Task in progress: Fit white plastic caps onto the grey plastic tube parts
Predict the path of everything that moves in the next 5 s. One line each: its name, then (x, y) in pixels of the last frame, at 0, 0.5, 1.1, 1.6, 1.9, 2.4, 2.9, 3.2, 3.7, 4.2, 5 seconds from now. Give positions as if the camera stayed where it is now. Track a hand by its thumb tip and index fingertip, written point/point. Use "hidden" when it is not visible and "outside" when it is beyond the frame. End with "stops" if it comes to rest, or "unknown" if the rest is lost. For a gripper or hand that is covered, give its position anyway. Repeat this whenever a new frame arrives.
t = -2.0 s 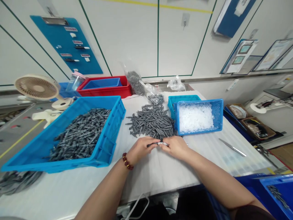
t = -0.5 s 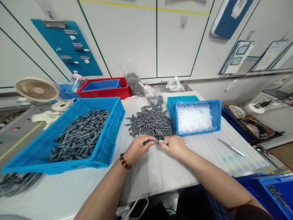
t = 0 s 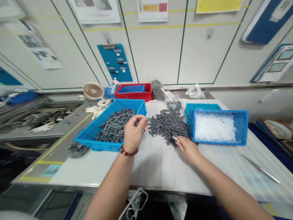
white-wrapped metal hand tool: (176, 139) (173, 142) (173, 144) (172, 141) (174, 145) (171, 141) (169, 139) (173, 143) (180, 138) (180, 139) (179, 142)
bunch of grey plastic tube parts: (138, 122) (111, 102) hidden hidden hidden hidden hidden hidden hidden hidden hidden
left hand: (144, 119)/(145, 120) (122, 113)/(120, 108) (170, 139)/(167, 146) (168, 135)/(165, 143) (171, 140)/(168, 147) (166, 134)/(163, 143) (161, 130)/(159, 139) (168, 137)/(167, 145) (149, 133)/(153, 133) (157, 133)/(160, 133) (168, 140)/(169, 140)
right hand: (177, 142)/(175, 141) (174, 144)/(171, 140) (172, 145)/(173, 146) (173, 145)/(175, 145) (172, 147)/(175, 147) (174, 145)/(178, 146) (175, 145)/(179, 146) (174, 146)/(178, 147) (178, 141)/(176, 139) (176, 142)/(176, 141) (177, 142)/(180, 148)

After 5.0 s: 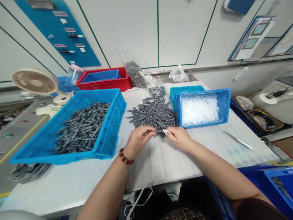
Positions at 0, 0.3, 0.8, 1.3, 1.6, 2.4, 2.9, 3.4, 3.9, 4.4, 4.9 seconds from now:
white-wrapped metal hand tool: (167, 131) (166, 135) (165, 136) (164, 136) (165, 137) (167, 130) (166, 132) (165, 132) (165, 134) (163, 137) (163, 137)
bunch of grey plastic tube parts: (149, 133) (151, 136) (153, 137) (152, 137) (152, 138) (143, 127) (139, 125) (143, 129) (149, 135) (153, 138) (151, 138)
left hand: (154, 132)/(155, 131) (157, 136)/(158, 135) (158, 137)/(160, 135) (157, 136)/(160, 135) (157, 137)/(160, 136) (145, 129)/(148, 125) (141, 123)/(141, 126) (148, 128)/(150, 128) (155, 135)/(157, 133) (158, 138)/(161, 137) (156, 137)/(160, 135)
right hand: (165, 132)/(168, 138) (164, 137)/(167, 138) (162, 138)/(166, 139) (163, 138)/(165, 139) (162, 138)/(166, 139) (166, 132)/(168, 134) (165, 133)/(166, 134) (164, 134)/(165, 137) (164, 136)/(166, 138) (162, 140)/(165, 140) (163, 139)/(164, 140)

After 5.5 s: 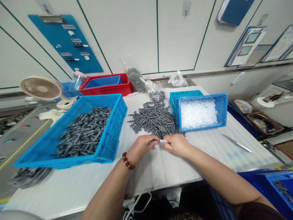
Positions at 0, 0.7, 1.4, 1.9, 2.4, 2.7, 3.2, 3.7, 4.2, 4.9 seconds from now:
white-wrapped metal hand tool: (164, 141) (166, 137) (165, 135) (164, 138) (165, 141) (164, 140) (165, 141) (168, 137) (165, 136) (164, 136)
bunch of grey plastic tube parts: (151, 142) (131, 129) (145, 135) (150, 139) (153, 142) (151, 140) (152, 141) (142, 133) (148, 132) (148, 136)
left hand: (157, 141)/(160, 141) (141, 126)/(139, 130) (150, 132)/(153, 130) (156, 139)/(156, 140) (159, 142)/(159, 142) (156, 140)/(159, 139) (158, 141)/(161, 140) (151, 133)/(151, 129) (148, 134)/(151, 133) (154, 139)/(153, 139)
right hand: (162, 143)/(166, 144) (164, 138)/(167, 141) (165, 137)/(166, 140) (165, 140)/(166, 142) (162, 143)/(168, 144) (165, 142)/(165, 144) (162, 142)/(167, 144) (164, 138)/(169, 142) stops

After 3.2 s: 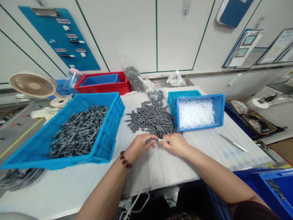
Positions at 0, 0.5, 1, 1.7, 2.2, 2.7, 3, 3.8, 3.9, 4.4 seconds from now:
bunch of grey plastic tube parts: (149, 141) (139, 132) (146, 131) (145, 136) (146, 136) (146, 135) (144, 133) (150, 140) (150, 141) (148, 138)
left hand: (156, 140)/(158, 140) (148, 132)/(149, 129) (146, 134)/(149, 133) (152, 138)/(151, 139) (153, 138)/(149, 141) (154, 137)/(151, 138) (153, 133)/(153, 132) (158, 140)/(160, 138) (159, 141)/(160, 139) (157, 139)/(157, 137)

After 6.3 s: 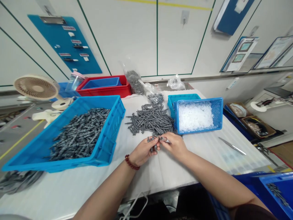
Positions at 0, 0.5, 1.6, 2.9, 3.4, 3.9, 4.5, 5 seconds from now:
white-wrapped metal hand tool: (166, 140) (162, 138) (162, 144) (163, 144) (162, 138) (163, 135) (157, 141) (159, 142)
bunch of grey plastic tube parts: (152, 143) (144, 135) (150, 143) (149, 144) (113, 131) hidden hidden hidden
left hand: (160, 138)/(160, 141) (152, 137)/(151, 134) (154, 144)/(157, 143) (156, 144)/(158, 144) (123, 128)/(126, 125) (111, 124)/(111, 117) (152, 137)/(151, 145) unknown
right hand: (161, 140)/(159, 140) (164, 140)/(159, 139) (161, 146)/(163, 148) (159, 145)/(166, 148) (163, 141)/(162, 141) (164, 139)/(162, 137) (159, 147)/(163, 145) unknown

